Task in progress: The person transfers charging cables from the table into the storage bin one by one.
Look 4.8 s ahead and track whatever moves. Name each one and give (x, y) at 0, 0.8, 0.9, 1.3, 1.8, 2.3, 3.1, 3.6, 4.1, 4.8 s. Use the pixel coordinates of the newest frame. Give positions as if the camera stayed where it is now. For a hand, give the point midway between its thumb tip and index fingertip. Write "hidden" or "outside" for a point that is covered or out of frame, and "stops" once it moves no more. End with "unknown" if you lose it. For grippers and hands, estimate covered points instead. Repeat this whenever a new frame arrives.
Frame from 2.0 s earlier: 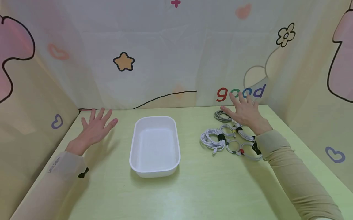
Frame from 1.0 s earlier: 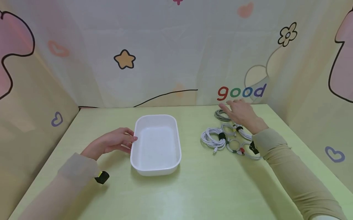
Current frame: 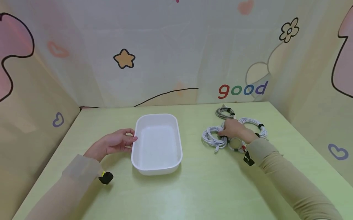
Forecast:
white coiled cable with one black strap: (215, 137) (212, 135) (212, 135) (210, 133) (207, 128) (201, 124) (187, 119) (174, 118) (160, 121) (153, 126)
right hand: (221, 133) (216, 130) (216, 130) (215, 128) (212, 124) (207, 120) (193, 116) (181, 115) (169, 117) (162, 122)

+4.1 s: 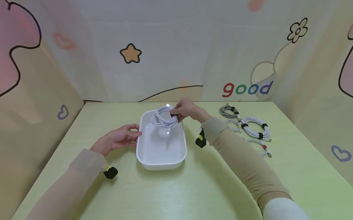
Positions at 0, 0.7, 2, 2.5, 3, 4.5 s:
white coiled cable with one black strap: (164, 117) (157, 123) (158, 133) stops
right hand: (173, 114) (166, 119) (168, 117) (210, 101) (233, 110) (230, 109)

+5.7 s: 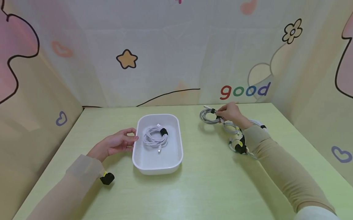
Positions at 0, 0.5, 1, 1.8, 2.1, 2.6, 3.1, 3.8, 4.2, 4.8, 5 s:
gray coiled cable with black straps: (210, 116) (204, 117) (200, 118) (188, 122) (183, 124) (174, 132) (166, 140) (160, 149) (158, 152) (157, 159) (157, 159)
right hand: (215, 113) (210, 113) (206, 114) (194, 117) (189, 119) (180, 126) (172, 132) (166, 138) (165, 141) (201, 119) (222, 120)

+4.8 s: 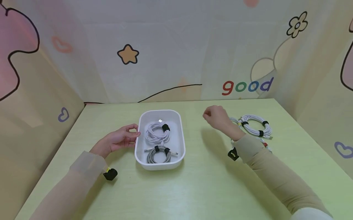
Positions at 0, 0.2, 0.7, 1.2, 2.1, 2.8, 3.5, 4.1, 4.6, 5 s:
small white coiled cable with yellow tie: (234, 122) (233, 122) (232, 124) (231, 126) (227, 126) (219, 122) (205, 120) (191, 123) (178, 130) (172, 135)
right hand: (204, 115) (224, 116) (238, 122) (236, 124) (231, 122) (223, 120) (209, 118) (196, 120) (184, 125) (178, 128)

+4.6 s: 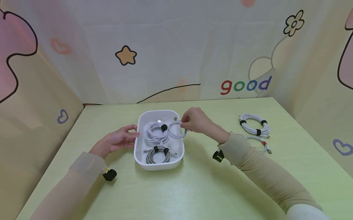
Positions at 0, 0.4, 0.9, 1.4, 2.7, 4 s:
small white coiled cable with yellow tie: (177, 130) (171, 135) (168, 140) stops
short thin white looped cable: (237, 139) (237, 139) (237, 139) (237, 139) (233, 137) (208, 128)
right hand: (183, 124) (177, 128) (192, 121) (227, 124) (235, 128) (212, 120)

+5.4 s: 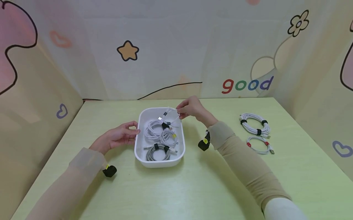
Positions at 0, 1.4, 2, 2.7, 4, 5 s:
short thin white looped cable: (172, 118) (165, 125) stops
large white coiled cable with three black straps: (255, 125) (255, 125) (255, 124) (253, 121) (246, 120) (234, 115)
right hand: (179, 111) (221, 105) (260, 123) (259, 121) (252, 117) (241, 113)

